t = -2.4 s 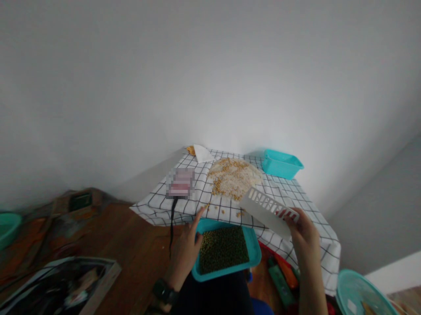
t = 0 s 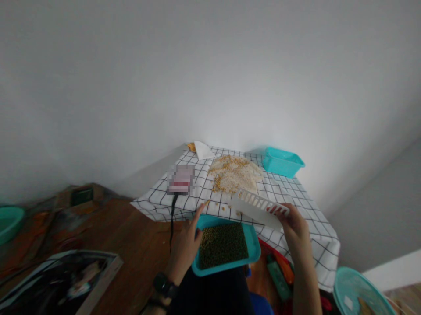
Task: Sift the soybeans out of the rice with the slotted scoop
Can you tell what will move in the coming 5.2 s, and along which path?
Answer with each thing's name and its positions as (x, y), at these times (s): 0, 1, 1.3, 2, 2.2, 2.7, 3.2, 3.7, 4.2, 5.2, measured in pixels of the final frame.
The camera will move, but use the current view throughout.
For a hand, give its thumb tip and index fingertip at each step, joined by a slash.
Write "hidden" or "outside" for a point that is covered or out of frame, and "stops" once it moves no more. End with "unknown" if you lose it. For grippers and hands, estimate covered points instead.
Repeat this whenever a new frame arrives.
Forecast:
white slotted plastic scoop: (259, 208) (246, 207) (239, 203) (222, 194) (227, 200) (273, 203) (272, 211) (272, 204) (256, 196) (267, 210)
left hand: (197, 230)/(202, 206) (197, 230)/(201, 207) (196, 231)/(196, 206) (193, 230)/(192, 207) (191, 230)/(192, 206) (192, 228)/(193, 205) (199, 223)/(200, 203) stops
right hand: (277, 212)/(274, 211) (263, 210)/(261, 208) (257, 207)/(256, 207) (240, 195)/(239, 196) (245, 199)/(244, 200) (291, 209)/(290, 206) (291, 217)/(289, 214) (292, 211)/(290, 209) (273, 200)/(272, 198) (287, 216)/(286, 214)

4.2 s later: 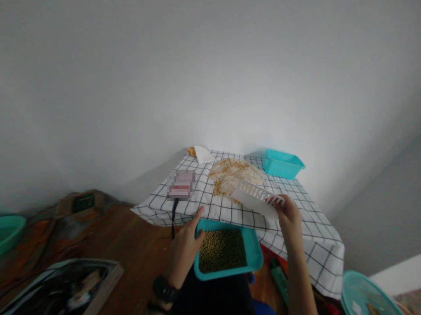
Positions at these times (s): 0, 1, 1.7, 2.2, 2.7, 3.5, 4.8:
white slotted plastic scoop: (257, 199) (269, 213) (274, 219) (266, 211) (263, 214) (261, 206) (253, 200)
right hand: (274, 203)/(273, 201) (288, 219)/(287, 217) (293, 225)/(292, 224) (284, 215)/(283, 215) (283, 219)/(281, 217) (279, 210)/(277, 210) (271, 206)/(269, 205)

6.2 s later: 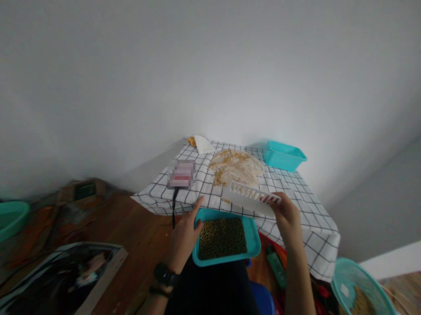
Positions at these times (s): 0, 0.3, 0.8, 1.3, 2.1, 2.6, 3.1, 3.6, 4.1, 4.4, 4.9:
white slotted plastic scoop: (251, 199) (251, 199) (248, 195) (255, 203) (250, 207) (243, 186) (223, 167) (220, 172) (223, 176) (227, 179) (231, 171)
right hand: (270, 201)/(268, 200) (269, 201)/(267, 200) (267, 200)/(265, 199) (275, 208)/(273, 206) (271, 209)/(267, 209) (261, 193)/(258, 192) (238, 170)/(236, 169) (235, 172)/(234, 171) (238, 173)/(239, 174) (242, 174)/(242, 176) (249, 173)/(249, 173)

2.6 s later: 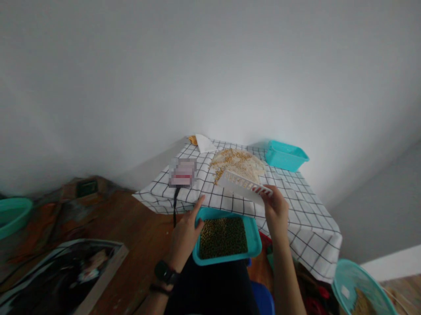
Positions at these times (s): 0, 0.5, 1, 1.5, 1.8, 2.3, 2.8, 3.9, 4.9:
white slotted plastic scoop: (244, 186) (224, 166) (222, 171) (224, 175) (229, 178) (232, 170) (238, 181) (231, 189) (240, 194)
right hand: (263, 192)/(260, 192) (239, 169)/(238, 168) (237, 171)/(236, 170) (240, 172)/(240, 173) (243, 174)/(244, 175) (251, 172)/(251, 172) (257, 185)/(257, 182) (248, 190)/(248, 189) (257, 194)/(256, 193)

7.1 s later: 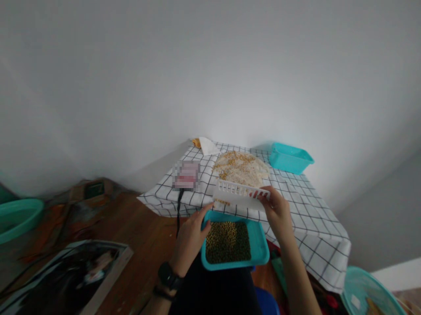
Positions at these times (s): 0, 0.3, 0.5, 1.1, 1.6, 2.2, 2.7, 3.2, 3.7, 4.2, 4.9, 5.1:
white slotted plastic scoop: (241, 195) (245, 194) (251, 194) (235, 195) (255, 187) (274, 199) (282, 218) (272, 196) (279, 199) (276, 198) (277, 201) (275, 202)
left hand: (207, 221)/(213, 204) (207, 221)/(212, 204) (207, 221)/(212, 205) (205, 221)/(202, 201) (205, 221)/(203, 201) (209, 220)/(207, 197) (208, 219)/(209, 200) stops
right hand: (260, 195)/(257, 198) (265, 196)/(262, 196) (268, 198)/(267, 197) (254, 197)/(252, 197) (274, 193)/(271, 193) (291, 208)/(291, 205) (303, 222)/(300, 221) (291, 203)/(290, 201) (297, 208)/(295, 205) (294, 207)/(293, 204) stops

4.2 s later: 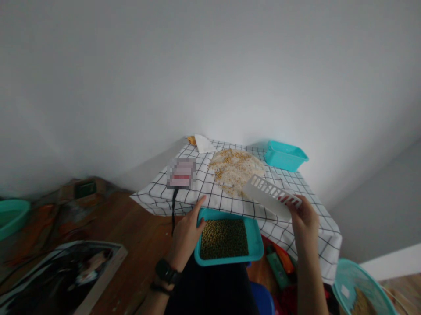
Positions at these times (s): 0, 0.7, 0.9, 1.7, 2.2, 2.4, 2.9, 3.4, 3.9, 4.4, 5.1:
white slotted plastic scoop: (271, 195) (272, 197) (270, 198) (269, 201) (269, 203) (267, 206) (265, 205) (261, 180) (260, 155) (255, 150) (249, 152)
right hand: (288, 203)/(287, 200) (288, 205)/(287, 203) (287, 205)/(286, 203) (286, 207)/(285, 205) (287, 209)/(286, 207) (286, 211)/(284, 209) (285, 210)/(282, 208) (276, 188)/(274, 186) (271, 159)/(270, 158) (265, 151)/(265, 150) (259, 152)/(260, 152)

